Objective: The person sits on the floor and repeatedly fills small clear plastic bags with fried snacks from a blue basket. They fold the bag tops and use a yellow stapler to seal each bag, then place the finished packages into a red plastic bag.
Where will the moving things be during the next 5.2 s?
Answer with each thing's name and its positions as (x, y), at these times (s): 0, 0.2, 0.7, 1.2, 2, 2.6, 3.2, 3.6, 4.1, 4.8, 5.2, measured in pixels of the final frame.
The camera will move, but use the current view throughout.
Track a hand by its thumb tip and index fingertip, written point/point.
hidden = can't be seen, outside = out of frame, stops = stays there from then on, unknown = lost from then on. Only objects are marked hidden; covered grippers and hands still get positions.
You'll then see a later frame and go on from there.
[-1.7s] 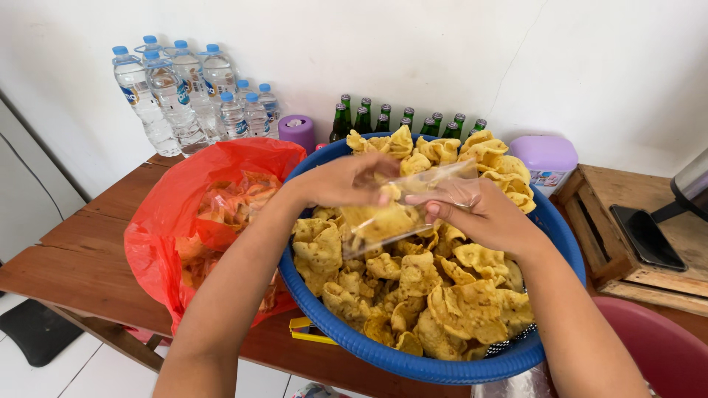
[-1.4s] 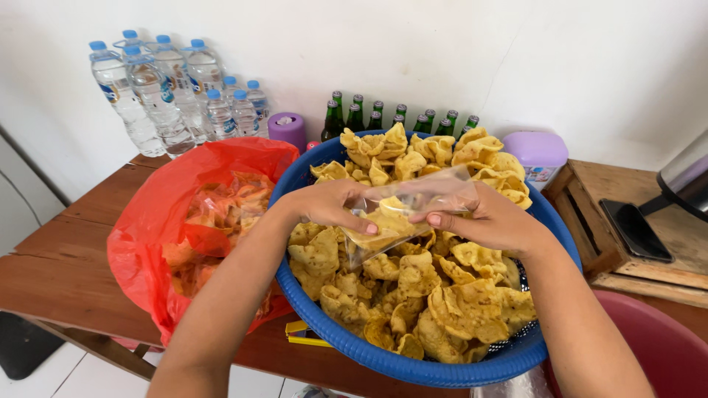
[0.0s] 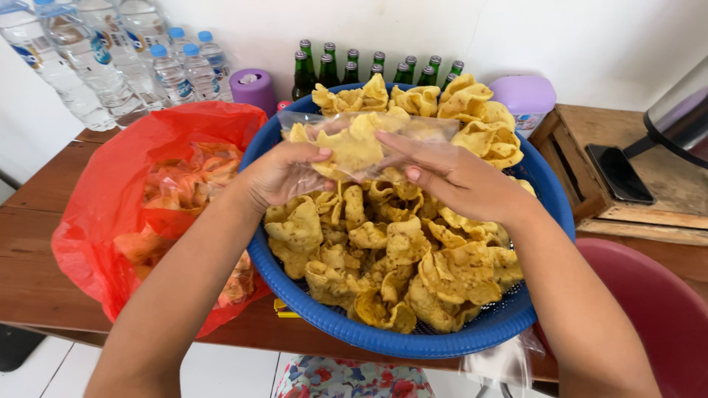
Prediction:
small clear plastic bag of snacks: (363, 146) (360, 141) (348, 124) (364, 134) (356, 126) (368, 131) (366, 136) (379, 160) (410, 225) (434, 214) (439, 202)
flat yellow fried cracker: hidden hidden (466, 217) (470, 215) (454, 188) (472, 141) (485, 136) (502, 161) (641, 301) (573, 242) (544, 213)
left hand: (327, 152)/(356, 126) (324, 149)/(344, 123) (319, 140)/(336, 116) (333, 150)/(347, 128) (331, 145)/(343, 123) (331, 133)/(342, 121) (324, 122)/(345, 123) (329, 136)/(354, 138) (339, 192)/(381, 185) (370, 181)/(395, 172) (377, 242)/(382, 182)
right hand: (402, 179)/(379, 138) (415, 184)/(392, 140) (474, 213)/(472, 207) (466, 229)/(460, 191) (486, 175)/(461, 165) (497, 147)/(493, 135) (525, 134)/(524, 123) (558, 177)/(557, 180) (696, 329)/outside (617, 270)/(639, 286) (595, 218)/(599, 207)

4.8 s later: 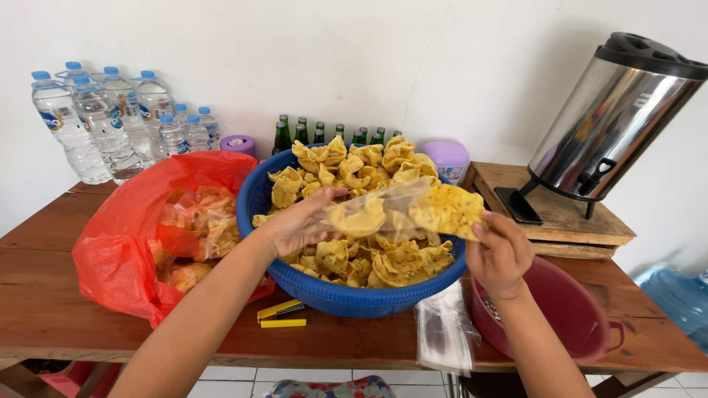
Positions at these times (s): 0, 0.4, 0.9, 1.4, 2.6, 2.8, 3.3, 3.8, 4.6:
small clear plastic bag of snacks: (374, 214) (378, 211) (365, 223) (346, 230) (323, 238) (322, 237) (325, 237) (336, 231) (324, 239)
flat yellow fried cracker: (447, 211) (437, 205) (395, 211) (368, 200) hidden hidden hidden hidden hidden
left hand: (330, 189)/(347, 192) (337, 240)/(339, 203) (350, 246)/(358, 218) (340, 241)/(358, 228) (333, 205)/(345, 200) (333, 206)/(343, 197) (326, 202)/(337, 194) (346, 203)/(342, 202) (341, 198)/(338, 198)
right hand: (473, 226)/(479, 228) (464, 205)/(463, 197) (411, 204)/(412, 197) (385, 203)/(384, 192) (351, 212)/(353, 201) (354, 205)/(353, 198) (356, 204)/(355, 198) (361, 202)/(362, 196) (353, 213)/(353, 210)

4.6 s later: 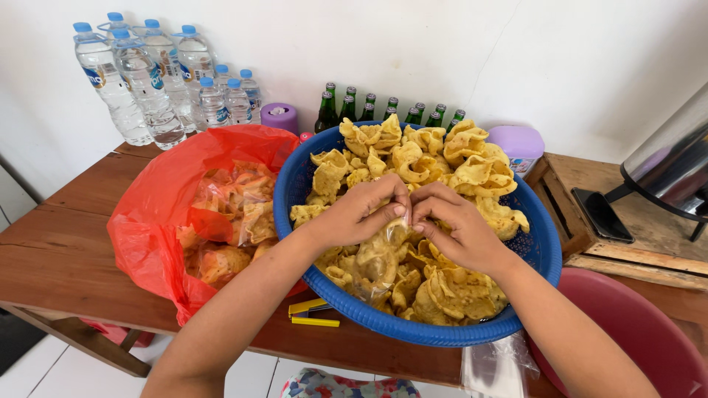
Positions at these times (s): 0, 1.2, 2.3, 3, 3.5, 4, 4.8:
small clear plastic bag of snacks: (378, 256) (393, 257) (405, 273) outside outside outside outside
left hand: (404, 209)/(399, 207) (396, 226)/(394, 221) (413, 235)/(407, 229) (425, 375)/(409, 361) outside outside outside
right hand: (416, 227)/(417, 223) (420, 226)/(419, 223) (432, 251)/(443, 242) outside outside outside outside

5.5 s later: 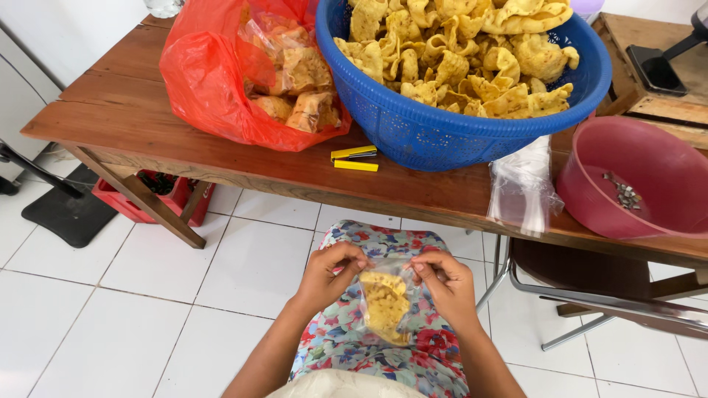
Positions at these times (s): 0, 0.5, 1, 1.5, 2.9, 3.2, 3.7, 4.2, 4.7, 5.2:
small clear plastic bag of snacks: (386, 300) (392, 296) (385, 296) (379, 306) (372, 277) (363, 277) (326, 264) (332, 257) (350, 264) (358, 263)
yellow stapler: (354, 158) (354, 158) (354, 158) (354, 158) (354, 158) (354, 158) (337, 156) (346, 195) (363, 215) (375, 222)
left hand: (362, 261)/(364, 260) (375, 270)/(371, 266) (371, 272)/(368, 267) (355, 274)/(360, 270) (373, 256)/(374, 251) (356, 254)/(359, 253) (311, 241)/(314, 240) (323, 237)/(322, 237) (348, 244)/(348, 242) (369, 255)/(361, 241)
right hand: (418, 266)/(415, 261) (415, 270)/(416, 264) (406, 275)/(409, 272) (403, 276)/(392, 274) (381, 256)/(380, 256) (382, 255)/(387, 256) (336, 173)/(339, 150) (366, 169)/(355, 175) (384, 188)/(370, 192) (394, 194)/(380, 200)

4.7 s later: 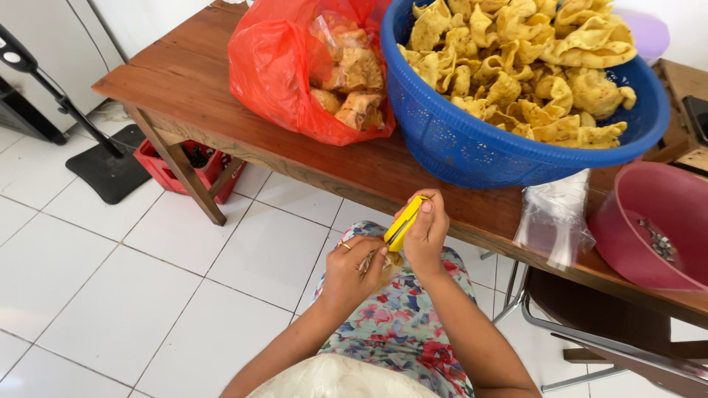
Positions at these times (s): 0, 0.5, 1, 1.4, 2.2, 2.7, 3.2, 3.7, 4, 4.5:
yellow stapler: (405, 222) (414, 231) (413, 229) (431, 230) (427, 234) (424, 234) (416, 230) (398, 236) stops
left hand: (384, 248)/(384, 246) (402, 263)/(396, 248) (399, 260)/(393, 244) (398, 265)/(391, 252) (403, 265)/(395, 259) (392, 265)/(388, 259) (369, 256)/(367, 254) (380, 261)/(376, 256) (386, 264)/(378, 250) (387, 263)/(379, 254)
right hand: (429, 200)/(412, 201) (439, 207)/(420, 211) (413, 211)/(413, 206) (440, 201)/(427, 216) (432, 207)/(422, 222) (429, 208)/(419, 227) (424, 205)/(413, 218) (401, 212)/(396, 221) (402, 213)/(395, 223) (398, 214)/(393, 227)

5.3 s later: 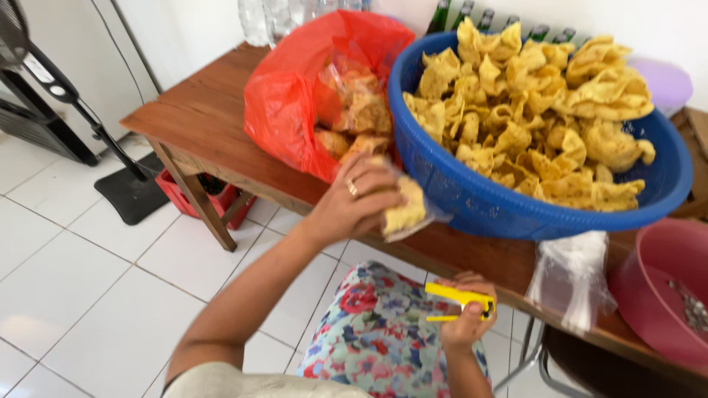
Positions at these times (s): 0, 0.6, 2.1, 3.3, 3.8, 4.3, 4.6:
small clear plastic bag of snacks: (407, 208) (351, 64) (346, 107) stops
yellow stapler: (460, 302) (433, 287) (428, 227) stops
empty clear plastic bag: hidden hidden (582, 287) (504, 366) (496, 360) stops
left hand: (382, 208)/(395, 197) (350, 65)/(362, 40) (435, 295)/(434, 292) (516, 348)/(523, 315) (495, 337)/(495, 308) stops
right hand: (476, 305)/(461, 287) (434, 281)/(427, 274) (565, 334)/(569, 311) (527, 359)/(534, 346) (516, 343)/(526, 325) (521, 342)/(527, 335) (520, 342)/(527, 334)

